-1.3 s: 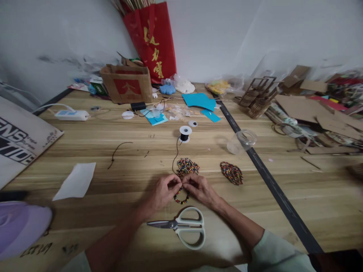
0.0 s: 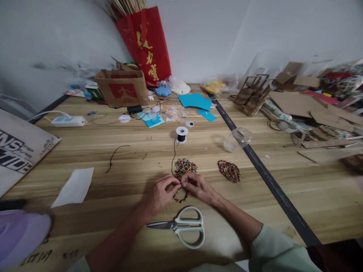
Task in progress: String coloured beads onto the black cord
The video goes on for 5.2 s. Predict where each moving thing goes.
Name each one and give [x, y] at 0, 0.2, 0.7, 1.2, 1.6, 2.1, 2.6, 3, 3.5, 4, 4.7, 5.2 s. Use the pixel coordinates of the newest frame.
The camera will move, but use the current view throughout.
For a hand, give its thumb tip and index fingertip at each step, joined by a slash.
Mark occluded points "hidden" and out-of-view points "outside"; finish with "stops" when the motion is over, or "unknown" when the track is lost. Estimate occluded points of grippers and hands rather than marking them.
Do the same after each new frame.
coloured bead bracelet on black cord: [180, 194] [180, 194] [181, 193] [178, 190] [178, 190] [179, 191] [179, 193] [179, 192] [178, 192] [177, 191] [175, 188] [174, 185]
left hand: [179, 184]/[180, 187] [178, 184]/[179, 188] [176, 183]/[177, 187] [176, 182]/[175, 185] [177, 184]/[177, 187] [177, 185]/[177, 188] [177, 185]/[178, 188] [177, 184]/[177, 187] [180, 186]/[178, 186] [174, 186]/[177, 188] [179, 183]/[175, 182] [178, 182]/[175, 179]

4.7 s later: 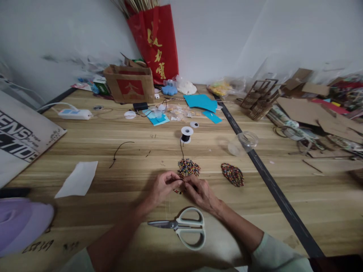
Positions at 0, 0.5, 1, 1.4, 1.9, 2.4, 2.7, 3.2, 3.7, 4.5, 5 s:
left hand: [183, 183]/[179, 182] [182, 181]/[179, 178] [186, 188]/[179, 182] [186, 188]/[179, 182] [188, 189]/[182, 182] [189, 189]/[184, 182] [189, 188]/[184, 182] [187, 185]/[182, 180] [188, 187]/[182, 181] [187, 183]/[184, 179] [186, 187]/[181, 185]

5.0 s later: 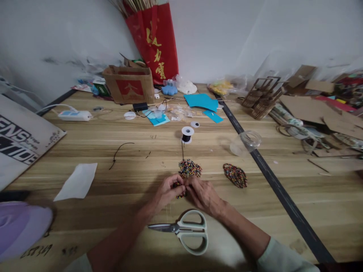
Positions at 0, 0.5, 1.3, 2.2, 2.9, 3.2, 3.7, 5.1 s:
coloured bead bracelet on black cord: [181, 190] [181, 192] [179, 186] [181, 187] [183, 187] [180, 186] [181, 193] [165, 175]
left hand: [187, 189]/[182, 187] [186, 189]/[182, 189] [183, 181]/[180, 182] [184, 186]/[180, 183] [186, 187]/[180, 185] [183, 183]/[182, 178] [187, 191]/[185, 188] [171, 167]/[170, 167]
right hand: [188, 188]/[185, 189] [189, 190]/[186, 191] [186, 188]/[185, 189] [187, 189]/[188, 197] [189, 191]/[190, 199] [190, 187]/[188, 192] [194, 186]/[190, 189] [188, 243]/[186, 226]

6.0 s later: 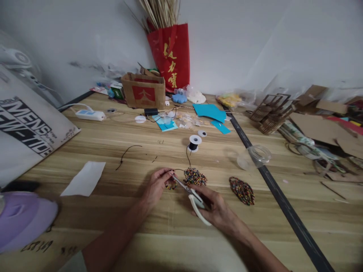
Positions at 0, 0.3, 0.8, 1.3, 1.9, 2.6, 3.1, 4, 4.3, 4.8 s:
coloured bead bracelet on black cord: [170, 181] [170, 180] [170, 181] [171, 182] [176, 188] [177, 189] [177, 190] [174, 184] [167, 173] [173, 177]
scissors with pale handles: [193, 196] [193, 193] [192, 196] [193, 195] [193, 193] [193, 192] [193, 192] [194, 192] [192, 208] [183, 216]
left hand: [175, 173]/[174, 172] [174, 172]/[173, 171] [174, 172]/[173, 171] [175, 173]/[174, 172] [182, 180]/[182, 181] [183, 180]/[183, 182] [183, 180]/[184, 181] [179, 176]/[179, 176] [169, 166]/[169, 165] [176, 172]/[176, 168]
right hand: [192, 210]/[188, 190] [193, 207]/[189, 188] [191, 215]/[187, 185] [191, 210]/[187, 190] [192, 204]/[188, 185] [192, 204]/[188, 186] [192, 204]/[188, 187] [194, 203]/[188, 190] [194, 217]/[187, 204] [184, 227]/[177, 214]

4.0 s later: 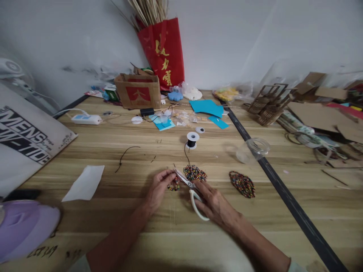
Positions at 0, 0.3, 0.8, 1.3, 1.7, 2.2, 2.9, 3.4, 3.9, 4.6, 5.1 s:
coloured bead bracelet on black cord: [174, 183] [165, 172] [171, 176] [178, 187] [184, 192] [186, 195] [186, 196] [186, 196] [186, 194] [186, 194] [183, 197]
scissors with pale handles: [193, 189] [192, 206] [183, 214] [183, 215] stops
left hand: [177, 174]/[177, 174] [167, 165]/[167, 164] [174, 171]/[174, 166] [182, 178]/[184, 176] [188, 189]/[189, 185] [192, 194]/[193, 187] [189, 196]/[187, 195] [190, 196]/[189, 193] [192, 196]/[190, 193] [194, 199]/[189, 194] [191, 194]/[189, 195]
right hand: [194, 200]/[188, 188] [194, 214]/[187, 201] [185, 224]/[177, 212] [186, 215]/[185, 211] [193, 198]/[191, 192] [193, 196]/[192, 197] [192, 200]/[194, 201] [192, 200]/[194, 200] [193, 197]/[194, 200] stops

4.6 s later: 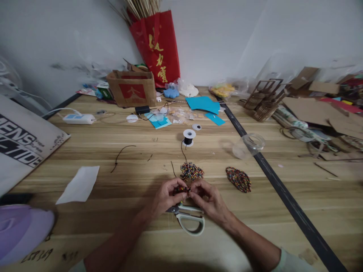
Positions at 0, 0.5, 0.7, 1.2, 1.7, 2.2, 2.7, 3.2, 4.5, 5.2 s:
coloured bead bracelet on black cord: [183, 192] [180, 194] [174, 185] [161, 170] [161, 170] [170, 179] [172, 181] [172, 181] [156, 164] [176, 181]
scissors with pale handles: [182, 213] [182, 213] [182, 212] [182, 212] [199, 187] [193, 185] [192, 188] [192, 188] [183, 216] [183, 215]
left hand: [190, 196]/[185, 192] [188, 191]/[186, 193] [180, 179]/[180, 181] [164, 163]/[165, 163] [163, 164]/[165, 163] [175, 175]/[176, 177] [178, 179]/[177, 183] [177, 179]/[178, 184] [152, 159]/[158, 156] [177, 176]/[182, 171]
right hand: [190, 193]/[191, 196] [191, 192]/[192, 197] [185, 204]/[185, 200] [188, 220]/[179, 203] [203, 194]/[190, 184] [191, 205]/[188, 178] [190, 204]/[186, 182] [192, 198]/[185, 182] [185, 218]/[175, 207] [191, 198]/[186, 193]

